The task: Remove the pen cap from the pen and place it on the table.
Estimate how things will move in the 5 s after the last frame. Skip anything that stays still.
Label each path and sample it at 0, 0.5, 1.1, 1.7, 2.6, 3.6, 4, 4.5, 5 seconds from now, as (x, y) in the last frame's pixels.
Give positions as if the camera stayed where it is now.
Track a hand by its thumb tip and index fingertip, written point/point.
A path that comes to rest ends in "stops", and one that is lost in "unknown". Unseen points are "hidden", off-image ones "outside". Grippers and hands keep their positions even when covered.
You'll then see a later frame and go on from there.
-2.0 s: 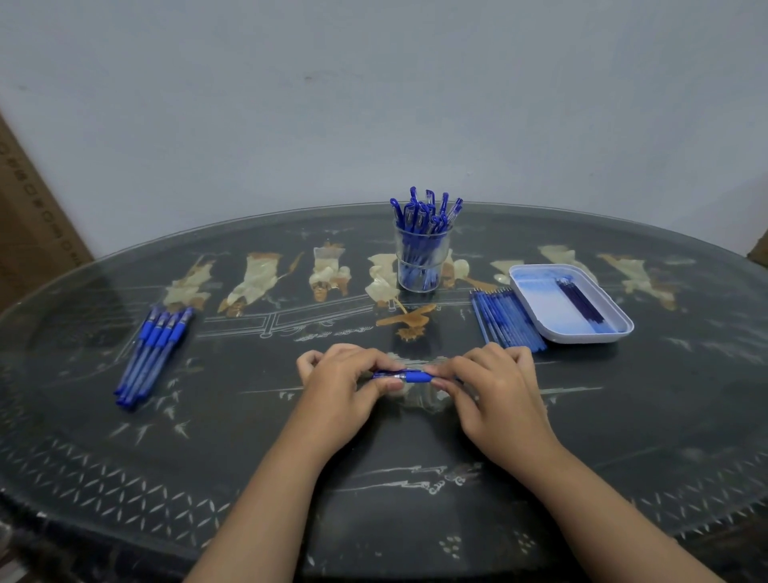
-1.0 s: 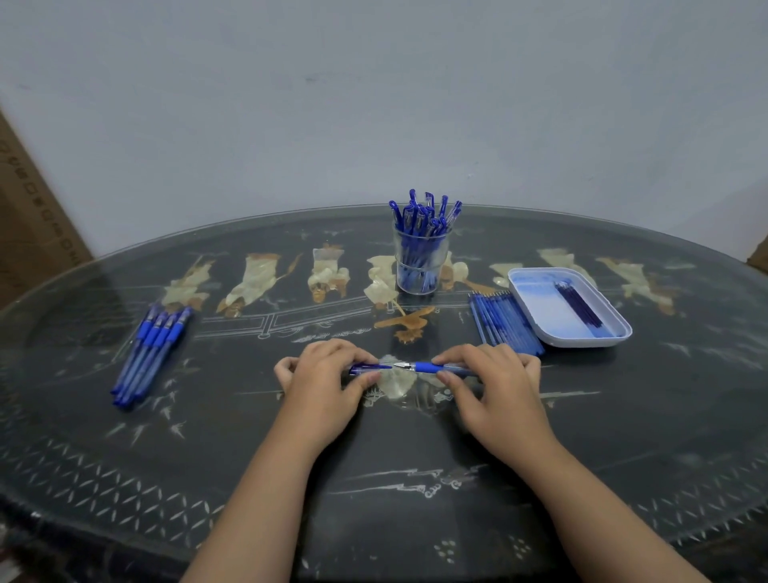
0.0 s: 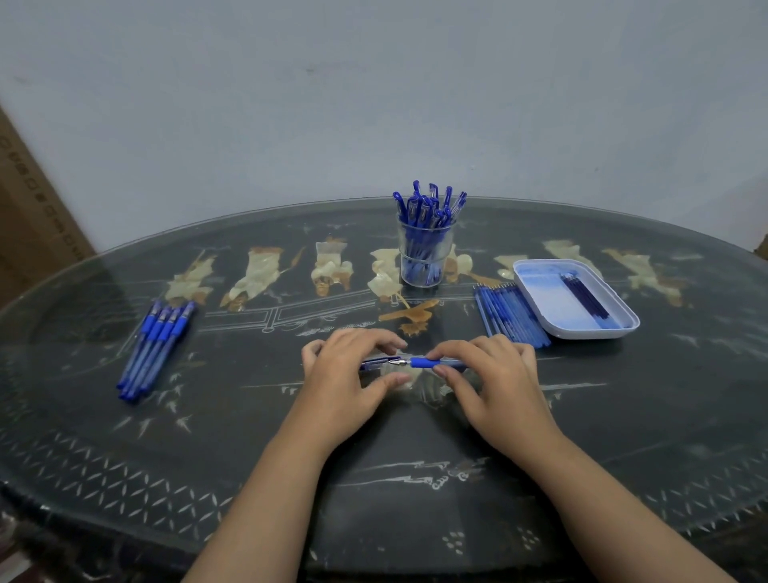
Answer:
blue gel pen: (445, 363) (446, 362) (446, 363) (448, 361) (449, 358) (455, 351) (441, 345) (443, 356) (448, 360)
silver pen tip cone: (402, 361) (403, 358) (400, 359) (393, 356) (351, 365) (353, 369) hidden hidden hidden
pale used ink cartridge: hidden hidden hidden hidden hidden (407, 339) (453, 283) (465, 298) (477, 311)
left hand: (413, 374)/(404, 353) (409, 364)/(407, 345) (403, 355)/(397, 360) (388, 353)/(387, 361) (354, 368)/(360, 357) (364, 350)/(354, 329) (449, 395)/(421, 358) (436, 394)/(436, 371) (437, 394)/(437, 375)
right hand: (441, 370)/(432, 361) (441, 367)/(432, 359) (441, 367)/(432, 358) (444, 365)/(435, 356) (445, 365)/(435, 356) (449, 355)/(441, 345) (441, 331)/(447, 323) (464, 315)/(465, 301) (488, 298)/(510, 274)

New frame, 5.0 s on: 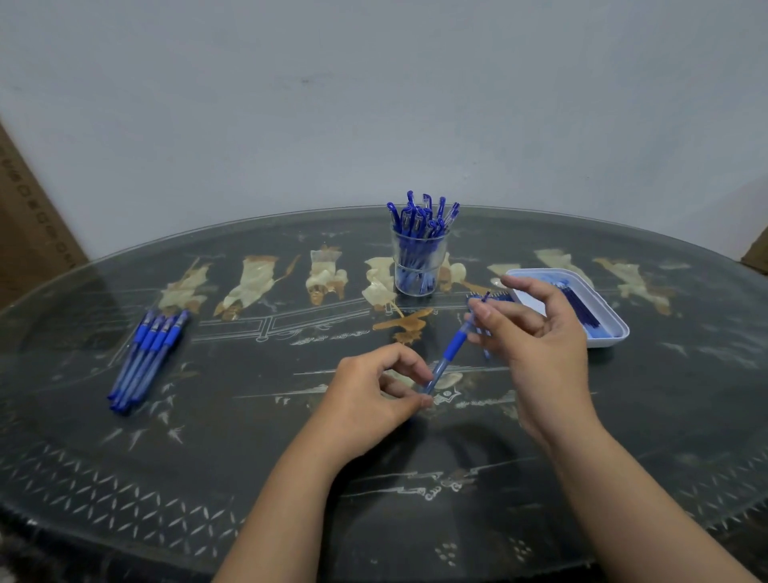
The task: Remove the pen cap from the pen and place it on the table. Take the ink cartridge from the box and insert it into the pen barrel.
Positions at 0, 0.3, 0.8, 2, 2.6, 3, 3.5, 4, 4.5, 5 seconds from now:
blue gel pen: (440, 370) (440, 370) (399, 346) (353, 315) (351, 315) (345, 311) (345, 314) (350, 314) (352, 315) (372, 326)
pale used ink cartridge: (469, 321) (468, 319) (527, 232) (477, 329) (481, 331) (480, 326) (480, 326) (480, 326) (480, 326) hidden
dark blue ink cartridge: hidden hidden hidden hidden hidden hidden (568, 299) (561, 304) (481, 276) (437, 275)
left hand: (431, 404)/(430, 385) (430, 405)/(430, 386) (393, 378)/(393, 363) (358, 346)/(351, 334) (356, 345)/(349, 335) (349, 341)/(343, 326) (348, 340)/(344, 326) (352, 341)/(346, 325) (355, 344)/(344, 324) (359, 349)/(374, 319)
right hand: (480, 309)/(501, 285) (474, 311)/(484, 289) (550, 209)/(571, 186) (465, 307)/(462, 308) (468, 306)/(464, 308) (546, 290)/(539, 288) (589, 325)/(573, 311) (589, 328)/(578, 327) (494, 306)/(479, 296) (426, 308)/(424, 295)

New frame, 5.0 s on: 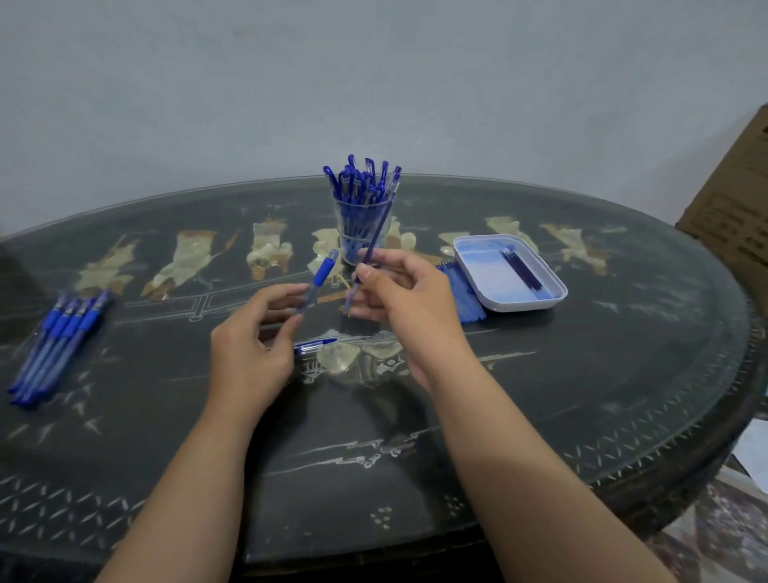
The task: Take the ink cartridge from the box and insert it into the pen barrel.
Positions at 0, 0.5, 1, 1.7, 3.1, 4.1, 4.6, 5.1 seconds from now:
blue gel pen: (308, 298) (320, 306) (322, 310) (304, 298) (294, 297) (302, 299) (302, 299) (310, 301)
silver pen tip cone: hidden hidden hidden hidden (349, 248) (343, 266) stops
dark blue ink cartridge: (373, 240) (417, 227) (419, 232) (312, 288) (302, 292) hidden hidden hidden
left hand: (297, 323)/(308, 290) (298, 330)/(319, 298) (300, 332)/(322, 301) (292, 323)/(307, 289) (274, 321)/(295, 290) (282, 325)/(305, 293) (282, 325)/(307, 292) (288, 333)/(316, 287)
right hand: (362, 275)/(360, 262) (395, 247)/(398, 237) (398, 250)/(403, 241) (341, 285)/(336, 275) (358, 253)/(352, 242) (338, 265)/(351, 278) (338, 267)/(343, 253) (344, 260)/(354, 262)

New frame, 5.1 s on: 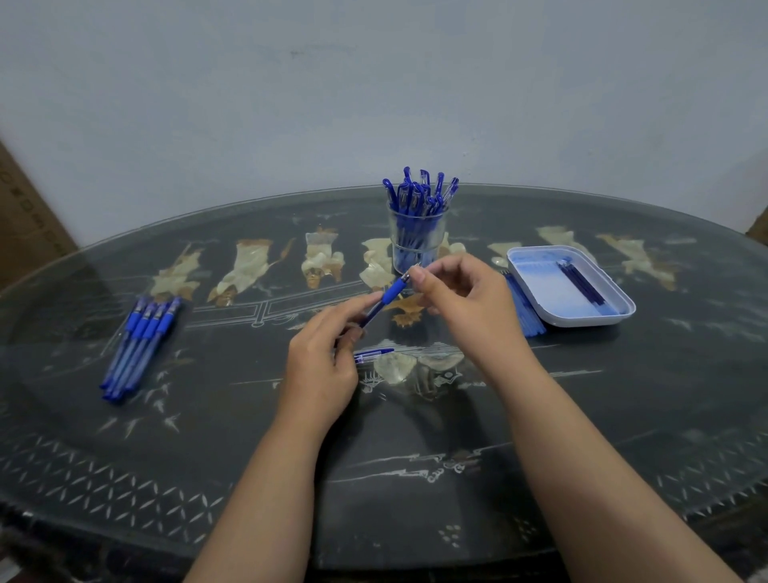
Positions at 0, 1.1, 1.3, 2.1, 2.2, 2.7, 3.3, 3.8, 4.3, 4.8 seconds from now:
blue gel pen: (373, 311) (344, 295) (350, 299) (393, 315) (392, 315) (391, 313) (389, 312) (421, 281) (474, 140) (433, 200)
clear pen cap with blue clip: (373, 353) (368, 359) (401, 307) (419, 265) (416, 271) (414, 269) (410, 270) (458, 242) (506, 99) (449, 173)
silver pen tip cone: (408, 275) (344, 239) (354, 243) hidden hidden hidden hidden hidden hidden hidden
left hand: (348, 341)/(379, 298) (344, 328)/(337, 274) (350, 331)/(346, 277) (372, 350)/(395, 302) (373, 351)/(395, 302) (369, 349)/(394, 302) (366, 348)/(389, 302) (356, 331)/(361, 302) (302, 335)/(300, 325) (302, 335)/(300, 325)
right hand: (409, 272)/(418, 274) (370, 362)/(352, 328) (405, 312)/(398, 280) (417, 266)/(435, 259) (412, 271)/(427, 264) (416, 275)/(426, 275) (413, 279)/(432, 285) (466, 247)/(478, 234) (513, 104)/(528, 84) (453, 172)/(457, 166)

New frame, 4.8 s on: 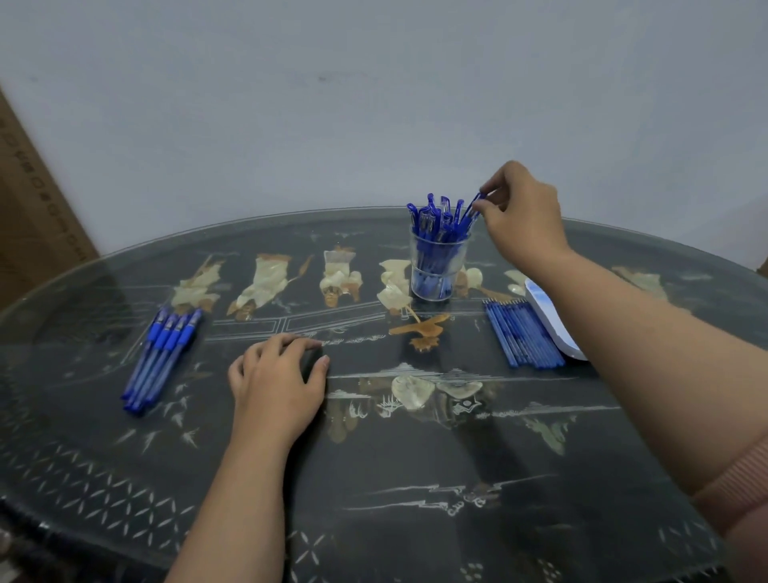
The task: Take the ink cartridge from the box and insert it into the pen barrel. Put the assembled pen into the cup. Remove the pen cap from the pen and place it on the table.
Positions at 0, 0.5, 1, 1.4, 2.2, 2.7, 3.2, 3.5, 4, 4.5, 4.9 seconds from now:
blue gel pen: (458, 228) (446, 254) hidden hidden hidden hidden hidden hidden hidden hidden hidden
clear pen cap with blue clip: (475, 203) (464, 228) hidden hidden hidden hidden hidden hidden hidden hidden hidden
blue gel pen: (174, 358) (174, 358) (174, 358) (174, 358) (198, 347) (273, 355) (424, 374) (460, 386) (456, 391) (490, 380) (489, 379)
clear pen cap with blue clip: hidden hidden hidden (174, 326) (175, 325) (234, 343) (387, 370) (424, 382) (418, 388) (403, 374) (415, 381)
left hand: (322, 354)/(319, 344) (322, 354)/(319, 343) (207, 364)/(211, 346) (98, 409)/(104, 371) (115, 395)/(116, 367) (110, 391)/(103, 367) (371, 377)/(373, 336) (423, 391)/(430, 367) (429, 401)/(436, 381) (406, 377)/(410, 383) (416, 386)/(422, 370)
right hand: (480, 203)/(484, 197) (474, 244)/(471, 221) (352, 375)/(340, 355) (177, 362)/(180, 365) (203, 366)/(206, 354) (305, 367)/(272, 357) (459, 376)/(430, 373) (489, 392)/(466, 385) (449, 397)/(438, 376) (474, 379)/(471, 374) (465, 379)/(463, 373)

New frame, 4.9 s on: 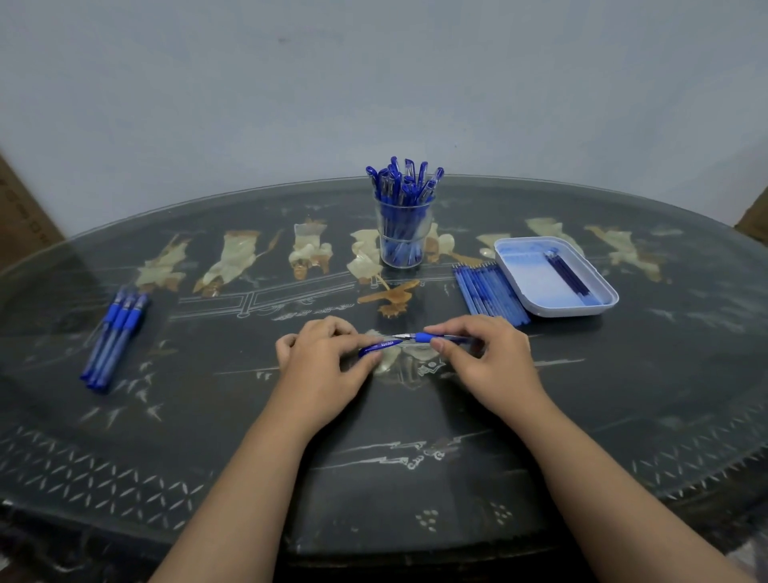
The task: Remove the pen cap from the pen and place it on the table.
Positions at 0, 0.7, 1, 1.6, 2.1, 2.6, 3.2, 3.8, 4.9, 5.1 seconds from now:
blue gel pen: (449, 339) (442, 341) (438, 343) (440, 341) (439, 340) (441, 336) (444, 335) (455, 324) (421, 312) (416, 315)
silver pen tip cone: (403, 337) (399, 342) (397, 342) (397, 338) (397, 336) (393, 333) (358, 345) (370, 344) hidden hidden
pale used ink cartridge: hidden hidden hidden hidden hidden hidden (394, 332) (409, 314) (463, 260) (461, 253)
left hand: (380, 351)/(387, 336) (416, 352)/(403, 342) (401, 336)/(399, 343) (409, 345)/(402, 327) (397, 338)/(396, 339) (391, 326)/(389, 346) (352, 351)/(362, 347) (366, 336)/(370, 315) (413, 350)/(417, 319) (412, 348)/(417, 317)
right hand: (428, 341)/(422, 334) (427, 344)/(417, 325) (422, 345)/(417, 334) (423, 343)/(418, 329) (427, 341)/(417, 322) (424, 342)/(419, 330) (428, 342)/(422, 329) (436, 325)/(428, 309) (472, 252)/(471, 245) (466, 259)/(492, 231)

